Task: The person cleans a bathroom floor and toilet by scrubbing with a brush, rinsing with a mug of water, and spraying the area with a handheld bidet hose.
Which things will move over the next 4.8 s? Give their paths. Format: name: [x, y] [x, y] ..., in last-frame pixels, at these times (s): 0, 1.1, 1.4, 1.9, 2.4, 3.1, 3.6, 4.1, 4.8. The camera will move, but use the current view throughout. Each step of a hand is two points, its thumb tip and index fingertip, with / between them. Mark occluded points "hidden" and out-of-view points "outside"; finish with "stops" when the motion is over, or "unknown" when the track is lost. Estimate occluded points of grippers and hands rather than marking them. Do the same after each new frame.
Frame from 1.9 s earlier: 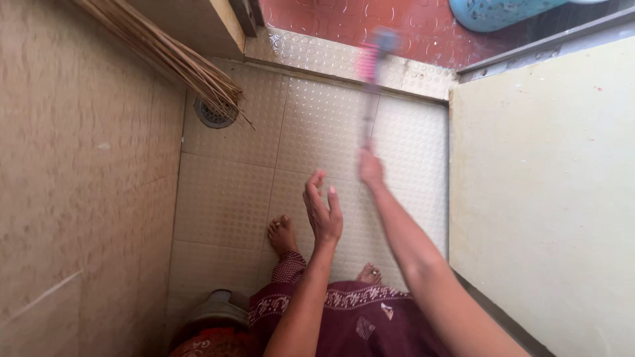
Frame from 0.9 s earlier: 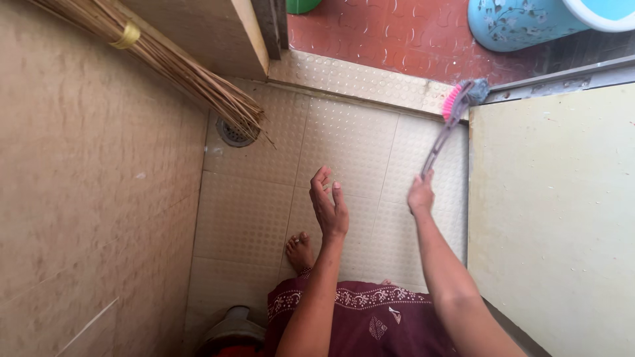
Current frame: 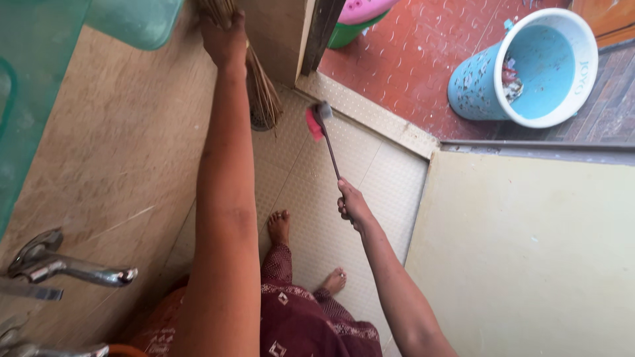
long-handled scrub brush with pink bristles: [326, 137] [255, 239] [249, 231] [284, 207] [307, 169] [292, 123] [283, 127] [264, 170] [344, 147]
stick broom tied with a yellow band: [238, 45] [175, 258] [160, 251] [160, 259] stops
left hand: [244, 18]/[210, 13] [163, 255]/[163, 251] [139, 245]/[131, 246] [243, 261]/[225, 254] [300, 230]/[292, 222] [287, 186]/[271, 178] [288, 181]/[271, 174] [290, 186]/[273, 178] [303, 205]/[287, 196]
right hand: [340, 183]/[339, 177] [286, 272]/[287, 261] [278, 268]/[282, 254] [313, 242]/[316, 242] [344, 191]/[345, 180] [323, 145]/[324, 141] [321, 151]/[325, 148] [317, 174]/[321, 171] [357, 191]/[365, 177]

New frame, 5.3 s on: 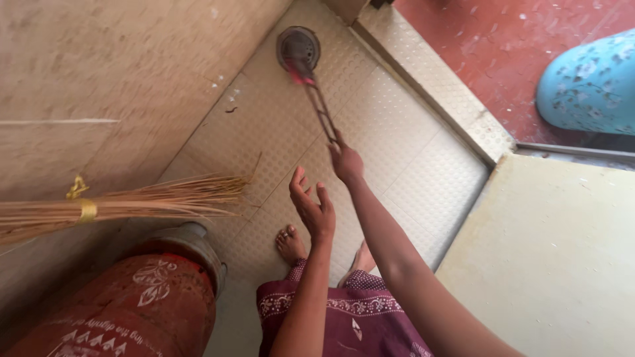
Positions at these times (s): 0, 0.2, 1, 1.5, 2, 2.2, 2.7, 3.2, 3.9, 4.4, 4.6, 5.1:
long-handled scrub brush with pink bristles: [311, 89] [409, 147] [391, 157] [430, 243] [419, 236] [346, 225] [395, 292] outside outside outside outside [441, 355]
cream bathroom door with metal latch: [546, 253] [546, 253] [546, 253] [546, 253] [546, 253] [546, 253] [546, 253] [546, 253] [604, 301] [469, 177] [397, 33] [397, 33]
left hand: [320, 183]/[299, 170] [327, 188]/[308, 171] [376, 234]/[361, 213] [364, 296]/[353, 277] [350, 298]/[343, 277] [340, 302]/[333, 282] outside outside outside outside outside outside
right hand: [331, 158]/[339, 142] [386, 196]/[402, 188] [369, 214]/[377, 204] [390, 269]/[404, 263] [380, 272]/[395, 266] [343, 278]/[355, 265] [394, 348]/[405, 333] outside outside outside outside outside

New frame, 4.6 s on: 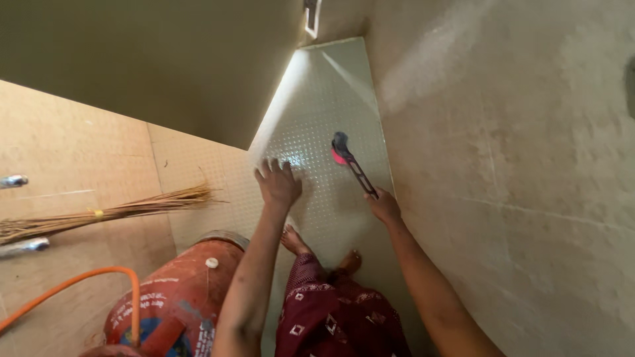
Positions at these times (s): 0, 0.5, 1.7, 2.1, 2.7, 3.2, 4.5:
long-handled scrub brush with pink bristles: [350, 162] [345, 151] [288, 100] [358, 71] [358, 70] [302, 109] [206, 84]
left hand: [298, 180]/[286, 163] [317, 175]/[316, 156] [310, 130]/[298, 120] [298, 124]/[285, 115] [300, 125]/[287, 114] [302, 128]/[291, 117] outside
right hand: [366, 196]/[371, 191] [365, 177]/[369, 176] [318, 146]/[317, 143] [347, 123]/[348, 118] [347, 110]/[349, 107] [329, 141]/[332, 134] [238, 107]/[238, 108]

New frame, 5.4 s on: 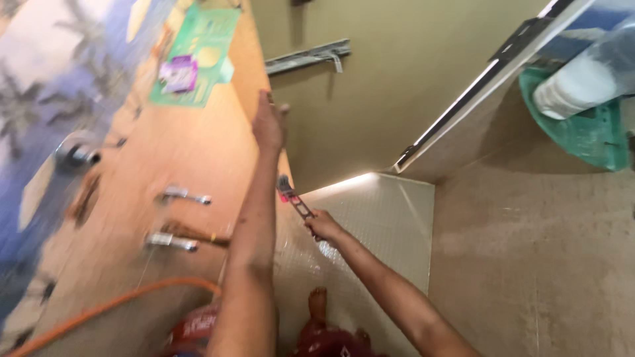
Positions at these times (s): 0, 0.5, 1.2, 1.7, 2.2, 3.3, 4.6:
long-handled scrub brush with pink bristles: [295, 200] [294, 231] [306, 221] [285, 205] [269, 214] [232, 223] [232, 223]
cream bathroom door with metal latch: [367, 84] [413, 103] [483, 172] stops
left hand: [286, 108]/[270, 96] [350, 203]/[334, 188] [329, 256]/[326, 250] [263, 238]/[261, 236] [238, 244]/[233, 241] [239, 228]/[235, 225] [340, 33]/[334, 26]
right hand: [307, 222]/[306, 222] [309, 260]/[310, 262] [317, 252]/[312, 248] [288, 227]/[287, 225] [255, 204]/[253, 210] [255, 204]/[248, 201] [346, 54]/[341, 52]

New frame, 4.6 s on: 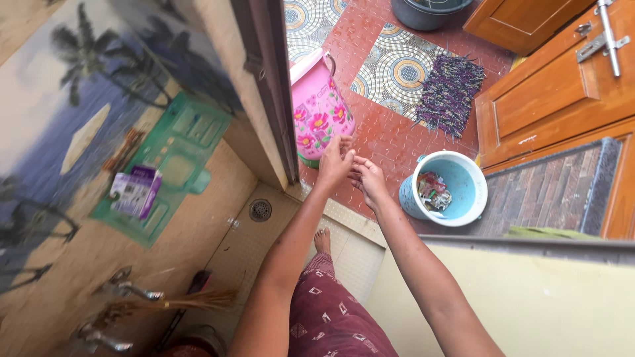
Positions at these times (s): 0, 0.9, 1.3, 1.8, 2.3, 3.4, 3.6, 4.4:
pink floral plastic bucket: [319, 111] [306, 107] [313, 101] [381, 101] [455, 123] [459, 156] [455, 158] [457, 141]
left hand: [352, 152]/[348, 141] [306, 103]/[288, 80] [337, 108]/[341, 103] [392, 118]/[394, 109] [459, 127]/[470, 124] [451, 145]/[453, 134] [449, 144]/[451, 132] [440, 28]/[442, 23]
right hand: [357, 166]/[353, 159] [347, 121]/[342, 117] [364, 113]/[364, 121] [407, 123]/[398, 131] [484, 138]/[491, 143] [490, 167]/[500, 169] [489, 160]/[506, 160] [446, 31]/[445, 25]

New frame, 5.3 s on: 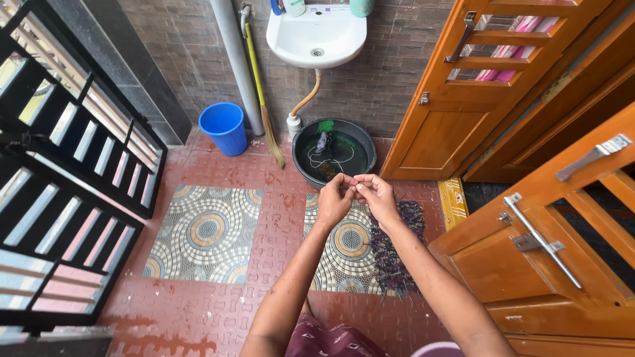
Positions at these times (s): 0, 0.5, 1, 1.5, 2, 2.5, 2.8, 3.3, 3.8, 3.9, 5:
light teal plastic mug: [361, 7] [361, 7] [361, 7] [361, 7] [369, 7] [405, 114] [367, 217] [294, 354] outside outside outside
left hand: [353, 188]/[353, 184] [327, 97]/[328, 95] [335, 47]/[330, 35] [338, 30]/[337, 20] [351, 11]/[350, 7] [387, 100]/[387, 100] [355, 198]/[359, 193] [298, 325]/[308, 321] outside outside outside
right hand: [358, 185]/[355, 180] [332, 98]/[331, 94] [347, 31]/[350, 19] [353, 6]/outside [354, 11]/[358, 3] [366, 98]/[372, 94] [331, 181]/[335, 182] [286, 308]/[290, 317] outside outside outside

